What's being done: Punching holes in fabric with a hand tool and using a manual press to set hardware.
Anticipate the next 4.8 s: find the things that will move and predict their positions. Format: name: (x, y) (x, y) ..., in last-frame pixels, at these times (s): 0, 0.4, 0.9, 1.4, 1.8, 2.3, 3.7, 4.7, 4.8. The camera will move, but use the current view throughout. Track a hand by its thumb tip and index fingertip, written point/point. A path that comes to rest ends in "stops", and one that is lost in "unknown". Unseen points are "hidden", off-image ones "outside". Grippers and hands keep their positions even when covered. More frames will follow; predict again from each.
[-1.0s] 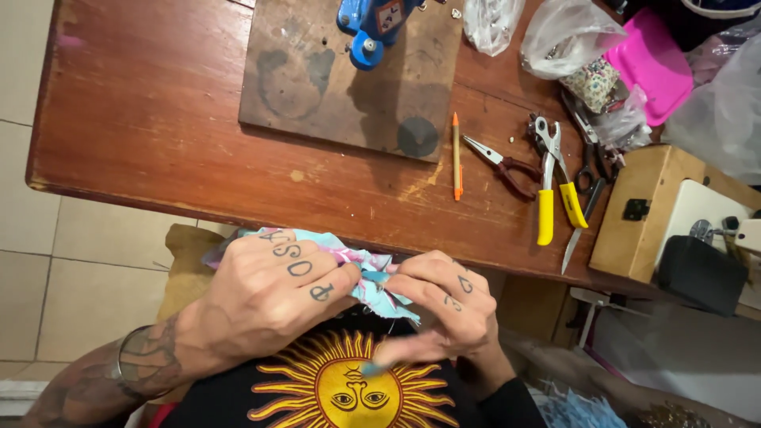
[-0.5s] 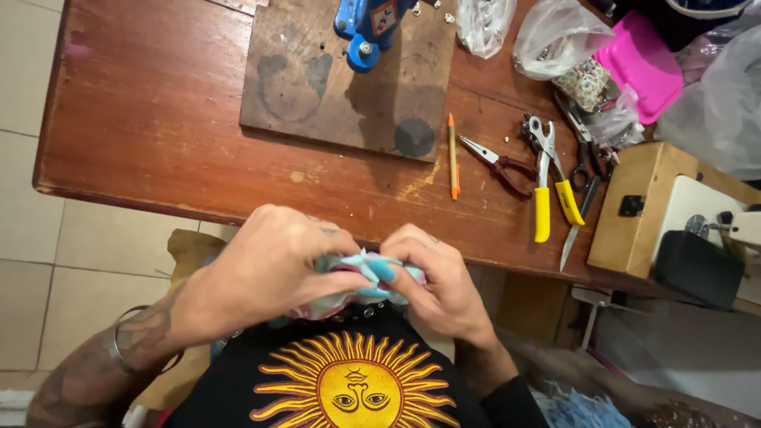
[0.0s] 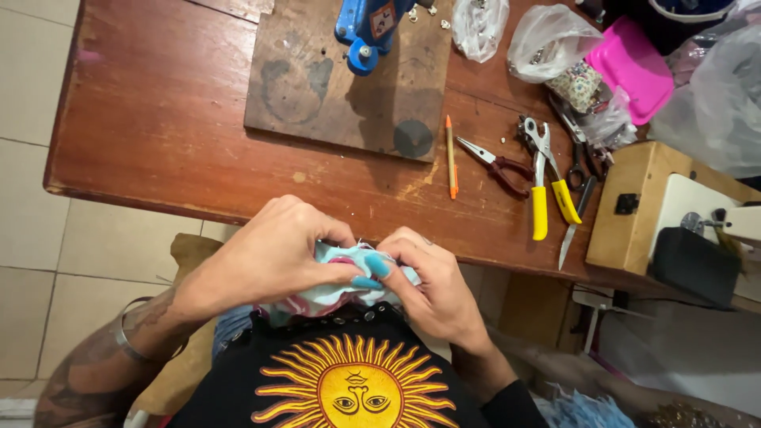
light blue fabric with pink swirls: (333, 289) (326, 290) (323, 297) (312, 253) (308, 232) (311, 235) (328, 232) (336, 216) (338, 218)
left hand: (362, 271)/(347, 264) (354, 271)/(345, 261) (346, 269)/(330, 271) (364, 195)/(358, 184) (351, 172)/(337, 167) (358, 184)/(348, 180) (346, 181)/(348, 179) (355, 173)/(356, 176) (358, 171)/(360, 170)
right hand: (377, 267)/(374, 263) (368, 263)/(371, 264) (360, 265)/(362, 266) (374, 178)/(373, 177) (357, 155)/(359, 154) (363, 169)/(367, 166) (518, 56)/(526, 61) (554, 46)/(546, 52) (511, 90)/(493, 103)

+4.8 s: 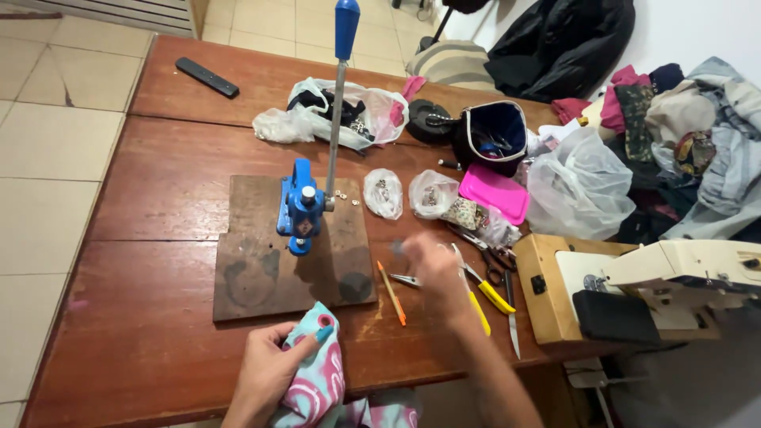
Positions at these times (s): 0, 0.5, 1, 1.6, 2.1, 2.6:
light blue fabric with pink swirls: (315, 380) (319, 387) (323, 417) outside stops
left hand: (323, 334)/(325, 333) (326, 336)/(323, 343) (336, 364)/(330, 369) (338, 383)/(341, 383) (343, 388)/(340, 394) (349, 387)/(346, 393)
right hand: (410, 247)/(405, 255) (345, 334)/(353, 333) (343, 366)/(353, 363) (340, 381)/(353, 374) (347, 387)/(357, 379) (356, 384)/(357, 376)

